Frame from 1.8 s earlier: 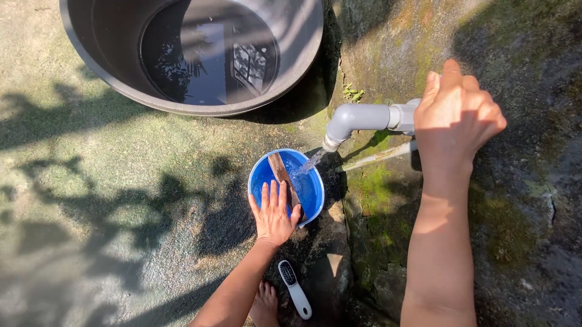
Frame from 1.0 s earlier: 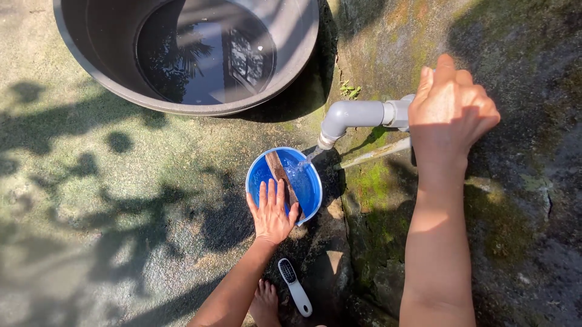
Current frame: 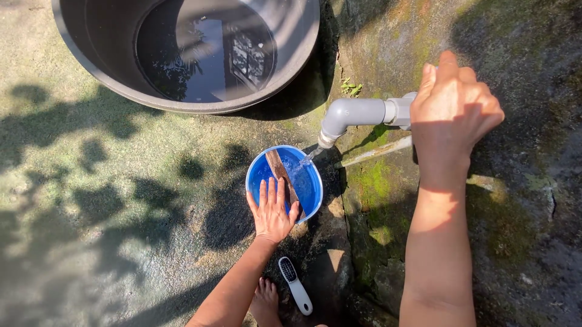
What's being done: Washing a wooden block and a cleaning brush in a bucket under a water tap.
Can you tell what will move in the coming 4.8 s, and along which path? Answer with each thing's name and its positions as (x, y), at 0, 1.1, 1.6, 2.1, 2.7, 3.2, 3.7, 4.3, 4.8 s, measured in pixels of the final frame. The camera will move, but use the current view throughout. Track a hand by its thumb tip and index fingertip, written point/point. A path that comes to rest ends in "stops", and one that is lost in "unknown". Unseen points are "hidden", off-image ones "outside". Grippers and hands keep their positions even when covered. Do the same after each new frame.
right hand: (429, 69)/(448, 56) (436, 70)/(454, 58) (435, 71)/(454, 61) (434, 70)/(453, 59) (436, 68)/(456, 56) (437, 66)/(456, 56) (435, 62)/(456, 52) (434, 62)/(454, 53) (426, 54)/(448, 41)

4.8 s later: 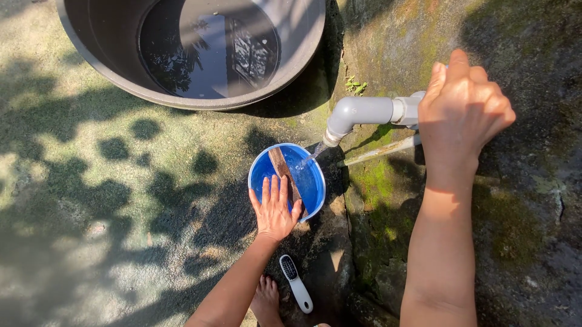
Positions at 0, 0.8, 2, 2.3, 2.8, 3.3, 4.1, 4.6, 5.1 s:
right hand: (436, 66)/(459, 54) (427, 54)/(447, 43) (431, 59)/(449, 47) (429, 62)/(449, 49) (435, 65)/(455, 54) (437, 68)/(456, 58) (436, 64)/(452, 52) (436, 59)/(455, 49) (442, 62)/(463, 50)

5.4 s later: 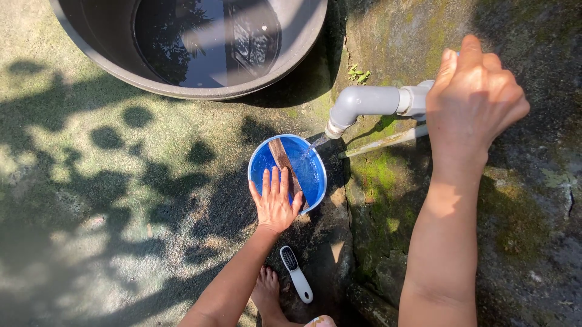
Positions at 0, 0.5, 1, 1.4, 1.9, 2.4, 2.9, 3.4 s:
blue tap handle: (462, 62) (462, 56) (459, 51) (460, 48) (482, 66) (502, 82) (519, 96) (554, 81)
left hand: (301, 194)/(285, 169) (302, 193)/(286, 168) (303, 192)/(285, 168) (303, 191)/(285, 166) (302, 186)/(287, 161) (305, 178)/(294, 152) (307, 176)/(295, 149) (298, 163)/(289, 134)
right hand: (448, 53)/(469, 40) (447, 48)/(469, 36) (446, 44)/(463, 29) (447, 40)/(467, 25) (469, 47)/(484, 34) (477, 48)/(495, 41) (501, 51)/(492, 60) (346, 140)/(345, 140)

